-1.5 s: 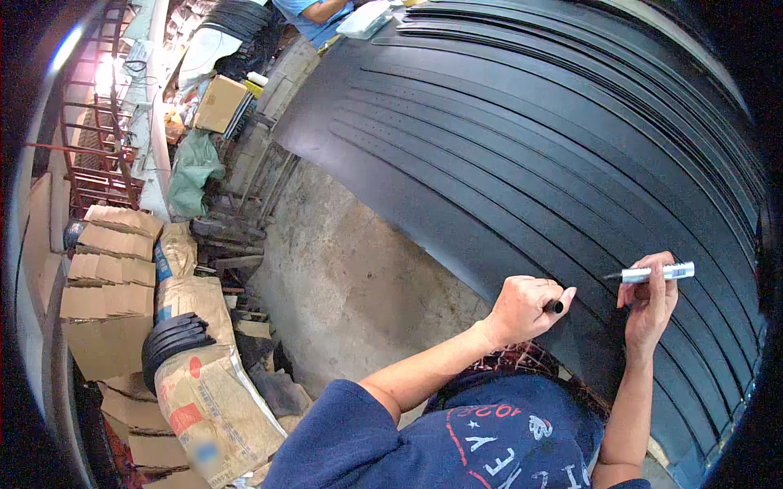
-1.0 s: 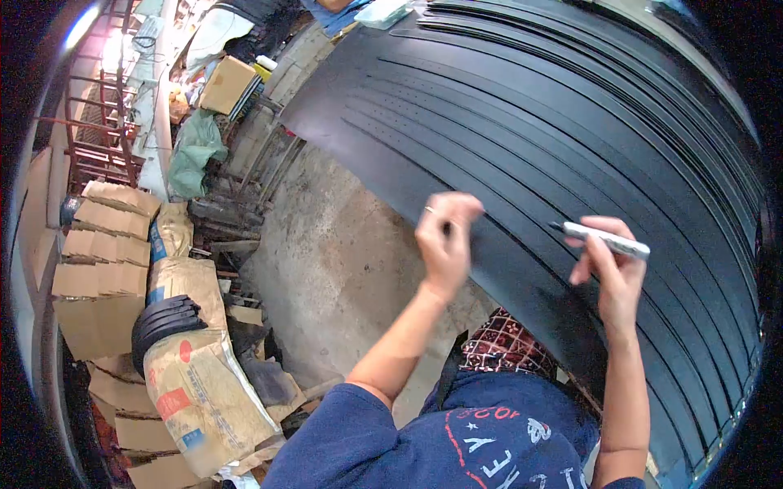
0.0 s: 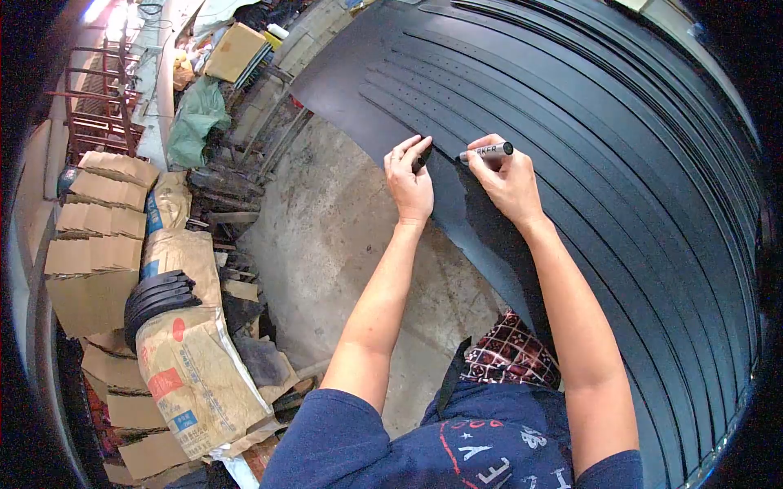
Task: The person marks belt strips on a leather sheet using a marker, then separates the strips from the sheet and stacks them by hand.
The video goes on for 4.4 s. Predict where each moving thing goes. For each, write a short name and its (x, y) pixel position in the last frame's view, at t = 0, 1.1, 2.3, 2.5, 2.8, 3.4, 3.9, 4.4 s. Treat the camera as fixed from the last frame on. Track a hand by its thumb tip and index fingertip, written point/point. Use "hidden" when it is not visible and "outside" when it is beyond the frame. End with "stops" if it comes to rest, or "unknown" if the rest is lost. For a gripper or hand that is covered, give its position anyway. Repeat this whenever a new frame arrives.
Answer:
silver marker pen: (487, 153) (484, 154) (618, 255) (624, 266) (610, 268) (572, 279) (532, 279) (535, 260)
black marker cap: (420, 160) (420, 161) (470, 223) (525, 267) (535, 274) (532, 276) hidden hidden
left hand: (418, 165)/(428, 139) (418, 165)/(427, 139) (490, 203)/(491, 219) (547, 252)/(527, 268) (550, 260)/(532, 272) (547, 268)/(535, 272) (548, 272)/(539, 262) (553, 275)/(537, 270)
right hand: (471, 156)/(473, 154) (467, 153)/(470, 148) (614, 246)/(607, 250) (619, 256)/(611, 263) (602, 260)/(600, 272) (556, 281)/(565, 279) (538, 290)/(553, 281) (543, 288)/(551, 283)

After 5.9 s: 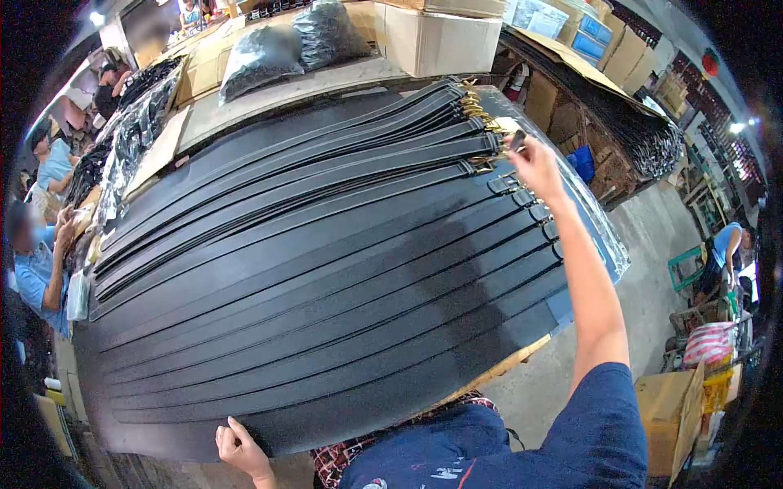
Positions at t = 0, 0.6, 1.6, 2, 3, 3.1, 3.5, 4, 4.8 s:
silver marker pen: (515, 142) hidden (501, 168) stops
black leather belt with gold buckle: (291, 220) (291, 220) (291, 220) (291, 220) (236, 227) (236, 227) (231, 226) (244, 239) (266, 212)
left hand: (228, 421)/(240, 442) (232, 421)/(242, 439) (230, 421)/(240, 442) (231, 421)/(240, 440) (232, 420)/(241, 442) (232, 420)/(241, 442) (231, 421)/(241, 441) (245, 423)/(254, 437) (72, 338)/(73, 321)
right hand: (510, 154)/(508, 143) (525, 164)/(518, 150) (365, 183)/(352, 170) (368, 186)/(360, 174) (364, 201)/(361, 190) (365, 201)/(361, 190) (370, 206)/(359, 195) (363, 196)/(332, 177) (496, 164)/(478, 123)

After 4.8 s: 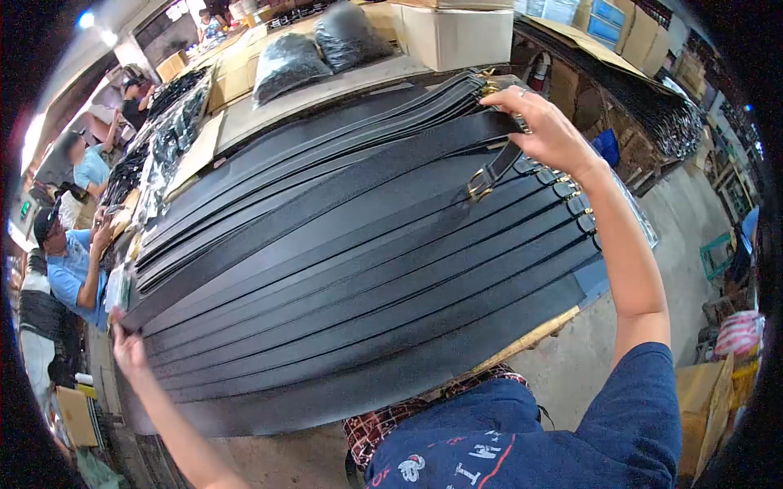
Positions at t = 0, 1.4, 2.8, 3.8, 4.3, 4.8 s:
silver marker pen: (522, 149) (522, 149) hidden (435, 349) (452, 358) (560, 266)
black marker cap: hidden hidden hidden (393, 375) (416, 384) (386, 402)
black leather belt with gold buckle: (306, 203) (385, 286) (295, 338) (367, 292) stops
left hand: (113, 322)/(114, 306) (165, 367)/(167, 364) (176, 369)/(167, 372) (417, 378)/(402, 370) (442, 387)/(431, 385) (407, 402)/(393, 406)
right hand: (509, 137)/(489, 103) (575, 219)/(568, 202) (526, 134)/(529, 122) (420, 346)/(416, 330) (414, 357)/(423, 369) (516, 239)/(521, 271)

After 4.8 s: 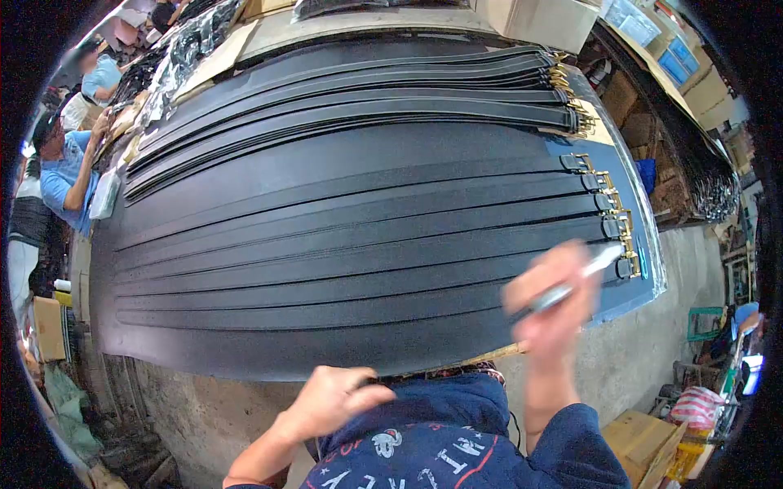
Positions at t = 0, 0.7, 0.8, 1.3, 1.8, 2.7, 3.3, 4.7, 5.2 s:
silver marker pen: (575, 279) (522, 177) (518, 179) (512, 184) (520, 182) (503, 186) (518, 184) (491, 183) (490, 188)
black marker cap: (367, 383) (226, 273) stops
left hand: (391, 391)/(373, 387) (235, 263)/(230, 285) (235, 263)/(230, 285) (236, 262)/(234, 258) (235, 262)/(229, 246) stops
right hand: (572, 252)/(564, 288) (495, 169)/(501, 180) (491, 172)/(497, 184) (481, 176)/(491, 186) (486, 174)/(494, 185) (468, 182)/(478, 187) (486, 183)/(495, 194) (454, 184)/(464, 186) (452, 188)/(460, 188)

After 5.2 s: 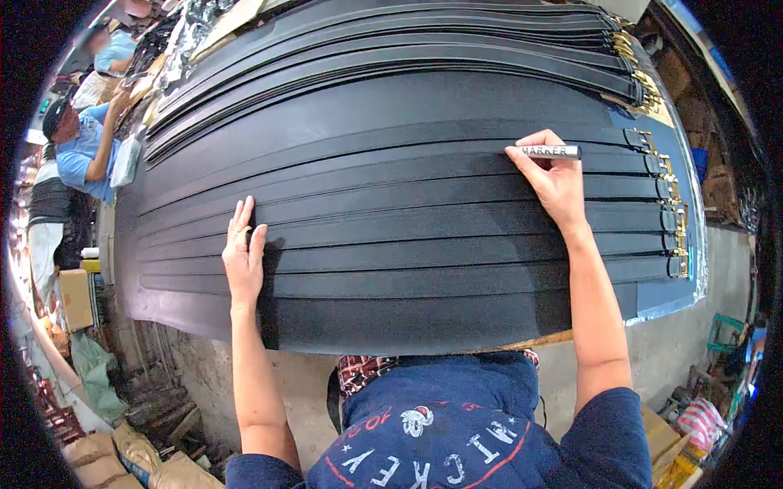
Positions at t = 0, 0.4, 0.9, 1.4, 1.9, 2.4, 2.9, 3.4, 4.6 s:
silver marker pen: (546, 152) (568, 146) (570, 208) (540, 213) (538, 213) (532, 207) (394, 194) (393, 197) (542, 213)
left hand: (257, 224)/(251, 202) (259, 227)/(251, 210) (264, 226)/(255, 208) (262, 225)/(252, 203) (265, 226)/(252, 205) (267, 226)/(258, 232) unknown
right hand: (512, 150)/(521, 151) (534, 139)/(539, 144) (530, 200)/(537, 208) (502, 208)/(514, 216) (497, 207)/(508, 220) (489, 204)/(500, 209) (357, 209)/(374, 212) (356, 211)/(373, 215) (503, 204)/(512, 213)

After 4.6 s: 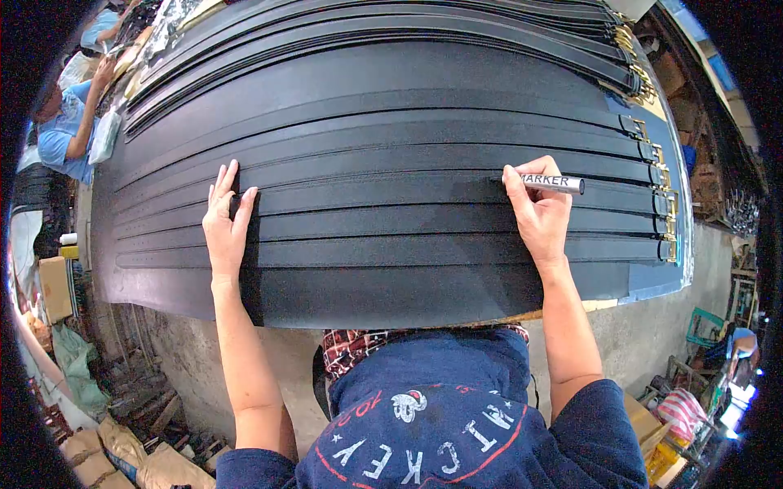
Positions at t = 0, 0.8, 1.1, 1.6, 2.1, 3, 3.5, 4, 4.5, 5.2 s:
silver marker pen: (546, 182) (551, 182) (547, 183) (556, 181) (563, 181) (560, 181) (568, 181) (559, 183) (577, 185) (587, 187)
left hand: (253, 190)/(243, 190) (251, 189)/(244, 191) (251, 189)/(245, 191) (248, 192)/(240, 173) stops
right hand: (506, 171)/(515, 181) (513, 169)/(522, 180) (507, 172)/(517, 183) (517, 167)/(526, 181) (528, 166)/(537, 180) (523, 168)/(532, 182) (533, 166)/(541, 181) (522, 170)/(533, 186) (543, 171)/(551, 184) (556, 170)/(561, 182)

